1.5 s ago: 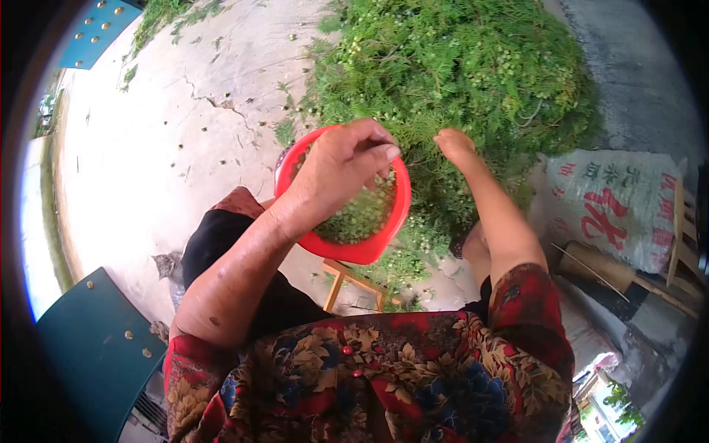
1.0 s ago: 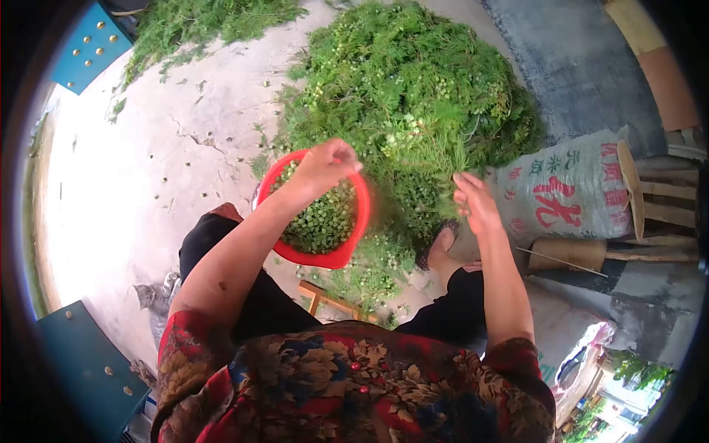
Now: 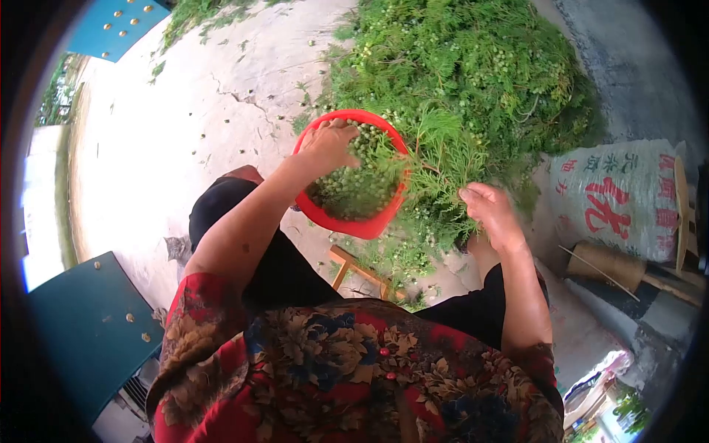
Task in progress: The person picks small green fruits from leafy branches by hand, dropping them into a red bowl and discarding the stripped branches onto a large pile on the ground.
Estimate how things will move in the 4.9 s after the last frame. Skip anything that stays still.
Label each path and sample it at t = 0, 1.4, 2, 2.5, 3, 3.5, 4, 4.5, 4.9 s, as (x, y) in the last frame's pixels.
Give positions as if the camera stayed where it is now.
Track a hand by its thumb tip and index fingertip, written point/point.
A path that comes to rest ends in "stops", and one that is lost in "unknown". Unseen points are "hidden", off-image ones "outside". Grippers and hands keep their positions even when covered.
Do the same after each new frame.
leafy green branch with small fruits: (430, 161) (429, 146) (478, 105) (485, 99) (490, 95) (467, 104) (448, 113) (400, 135) (441, 134)
left hand: (354, 154)/(355, 135) (388, 167)/(381, 161) (436, 207)/(438, 194) (427, 222)/(444, 196) (418, 210)/(420, 201) (394, 159)/(395, 111) (411, 168)/(401, 158) (362, 135)/(364, 130) (378, 130)/(380, 112)
right hand: (465, 192)/(465, 204) (457, 162)/(449, 171) (493, 138)/(482, 141) (498, 130)/(488, 134) (501, 127)/(489, 132) (484, 145)/(474, 149) (462, 147)/(454, 160) (424, 171)/(420, 187) (465, 172)/(460, 188)

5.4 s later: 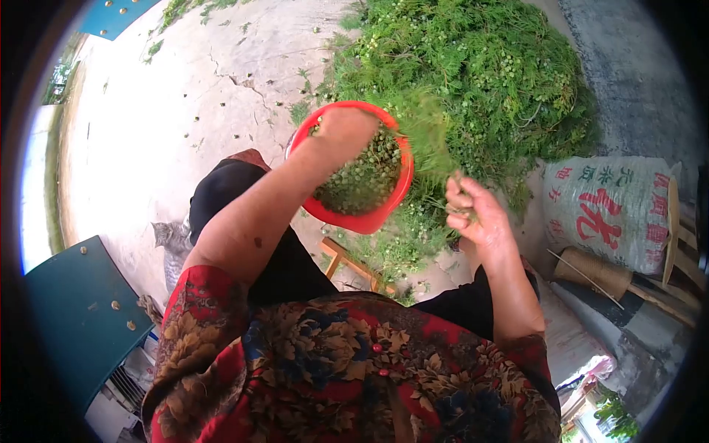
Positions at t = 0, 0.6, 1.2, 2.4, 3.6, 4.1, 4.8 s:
leafy green branch with small fruits: (430, 135) (423, 31) hidden hidden hidden hidden hidden
short leafy sprig with small fruits: hidden hidden hidden (408, 187) (418, 177) (404, 159) (410, 172)
left hand: (360, 131)/(358, 130) (370, 178)/(370, 164) (376, 183)/(379, 179) (441, 166)/(425, 156) (396, 148)/(395, 137) (412, 176)/(409, 170) (395, 161)/(407, 130)
right hand: (463, 171)/(458, 186) (458, 39)/(468, 56) (452, 130)/(463, 132) (432, 197)/(428, 208) (435, 197)/(429, 207) (420, 184)/(421, 196) (434, 190)/(436, 200)

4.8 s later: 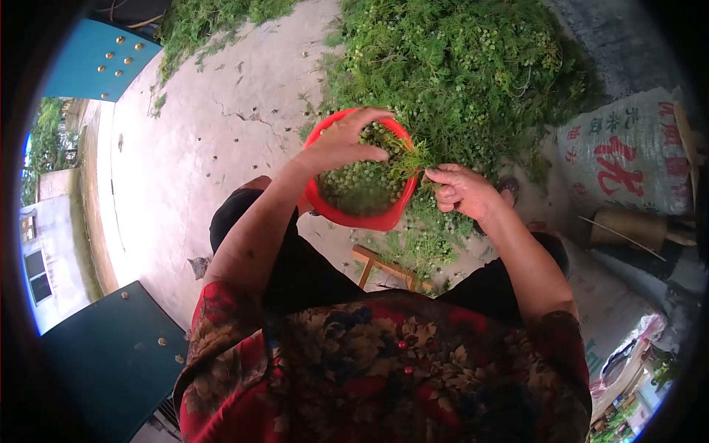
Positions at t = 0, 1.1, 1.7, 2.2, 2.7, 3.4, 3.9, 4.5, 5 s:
short leafy sprig with small fruits: (403, 157) (414, 172) (471, 178) hidden hidden hidden hidden hidden hidden
long bushy branch with small fruits: hidden hidden hidden hidden hidden (496, 135) (475, 135) (458, 139) (446, 136)
left hand: (385, 149)/(390, 120) (405, 158)/(412, 153) (365, 161)/(365, 146) (372, 179)/(371, 169) (380, 185)/(378, 179) (400, 146)/(397, 141) (444, 154)/(441, 140) (411, 156)/(400, 150) (372, 150)/(368, 145)
right hand: (430, 169)/(435, 178) (438, 178)/(437, 168) (484, 184)/(487, 183) (449, 14)/(444, 21) (423, 156)/(417, 149) (552, 98)/(541, 102) (520, 93)/(509, 92) (504, 88)/(491, 97) (498, 81)/(487, 94)

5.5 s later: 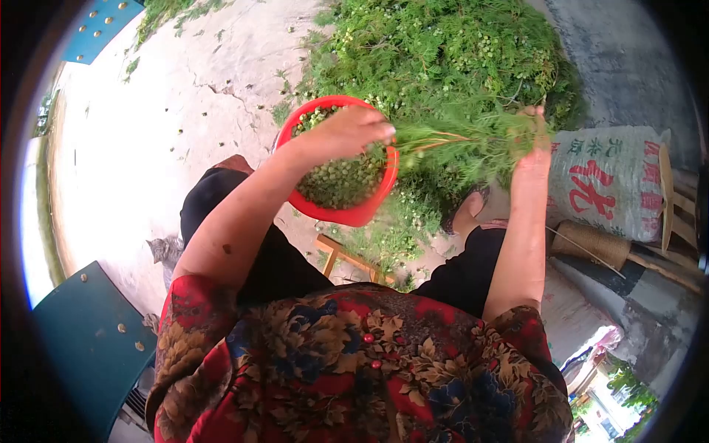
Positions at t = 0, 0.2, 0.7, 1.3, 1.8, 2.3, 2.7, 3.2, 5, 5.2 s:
long bushy branch with small fruits: (465, 137) (484, 141) (461, 137) (455, 135) (451, 127) (449, 117) (444, 130) (474, 167) (409, 10) hidden
left hand: (387, 133)/(382, 136) (352, 134)/(351, 126) (425, 164)/(425, 160) (383, 139)/(371, 138) (387, 139)/(360, 139) (418, 161)/(417, 117) (415, 148)/(412, 132) (369, 135)/(374, 113) (367, 191)/(366, 183) (365, 199)/(364, 187)
right hand: (542, 111)/(537, 110) (556, 126)/(551, 122) (529, 112)/(522, 107) (528, 102)/(515, 107) (544, 105)/(531, 102) (525, 115)/(514, 108) (519, 110)/(512, 105) (548, 104)/(545, 117) (482, 4)/(475, 5) (491, 26)/(486, 25)

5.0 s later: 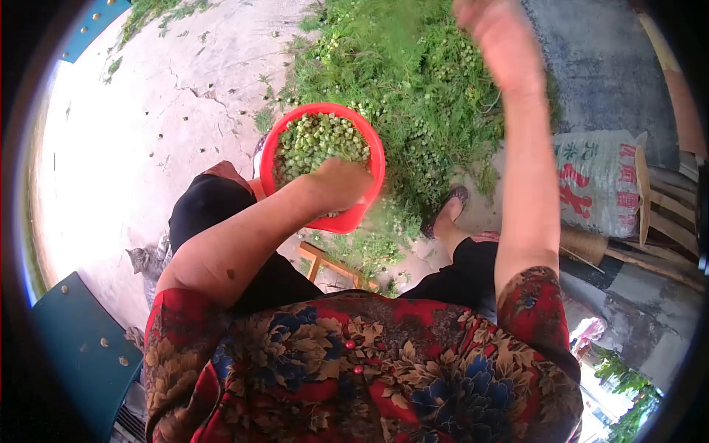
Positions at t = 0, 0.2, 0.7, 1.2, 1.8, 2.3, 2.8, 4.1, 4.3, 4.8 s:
forked leafy branch with small fruits: hidden hidden hidden (412, 134) (472, 159) (432, 188) (434, 171) (456, 170) (455, 162) (447, 156)
left hand: (357, 198)/(356, 190) (356, 206)/(354, 194) (364, 211)/(365, 208) (363, 211)/(367, 207) (437, 162)/(429, 104) (438, 165)/(421, 159) (413, 125)/(409, 131) (370, 145)/(372, 135) (404, 157)/(404, 152) (440, 162)/(435, 179)
right hand: (479, 21)/(471, 21) (480, 39)/(475, 38) (387, 135)/(398, 105) (418, 121)/(415, 123) (511, 154)/(494, 149) (449, 189)/(454, 151) (469, 141)/(460, 147) (497, 140)/(497, 142) (483, 138)/(483, 138) (473, 131)/(470, 136)

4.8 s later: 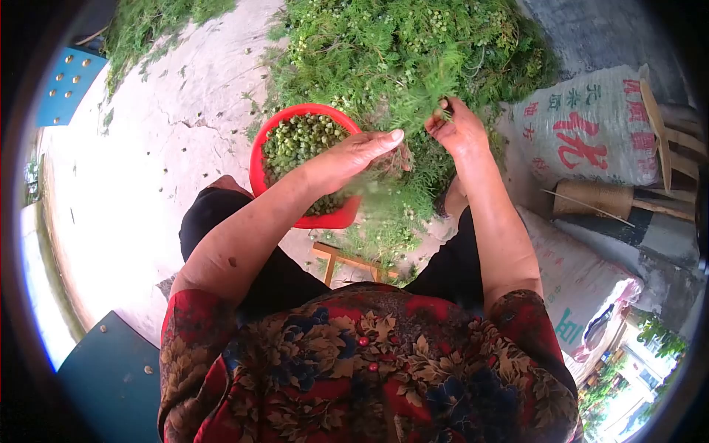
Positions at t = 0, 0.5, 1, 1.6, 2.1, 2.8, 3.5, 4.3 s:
forked leafy branch with small fruits: (419, 127) (421, 118) (437, 118) (480, 137) (328, 25) hidden hidden hidden
thin twig with fruit clusters: hidden hidden hidden hidden hidden hidden (401, 86) (352, 75)
left hand: (400, 135)/(407, 155) (387, 153)/(378, 147) (368, 154)/(352, 162) (359, 161)/(352, 157) (337, 191)/(333, 179) (338, 188)/(341, 187) (352, 169)/(351, 154) (333, 101)/(325, 95)
right hand: (448, 95)/(445, 101) (466, 94)/(456, 97) (509, 100)/(501, 100) (495, 87)/(482, 98) (378, 12)/(376, 24) (365, 137)/(376, 127) (443, 117)/(436, 124) (416, 126)/(407, 135)

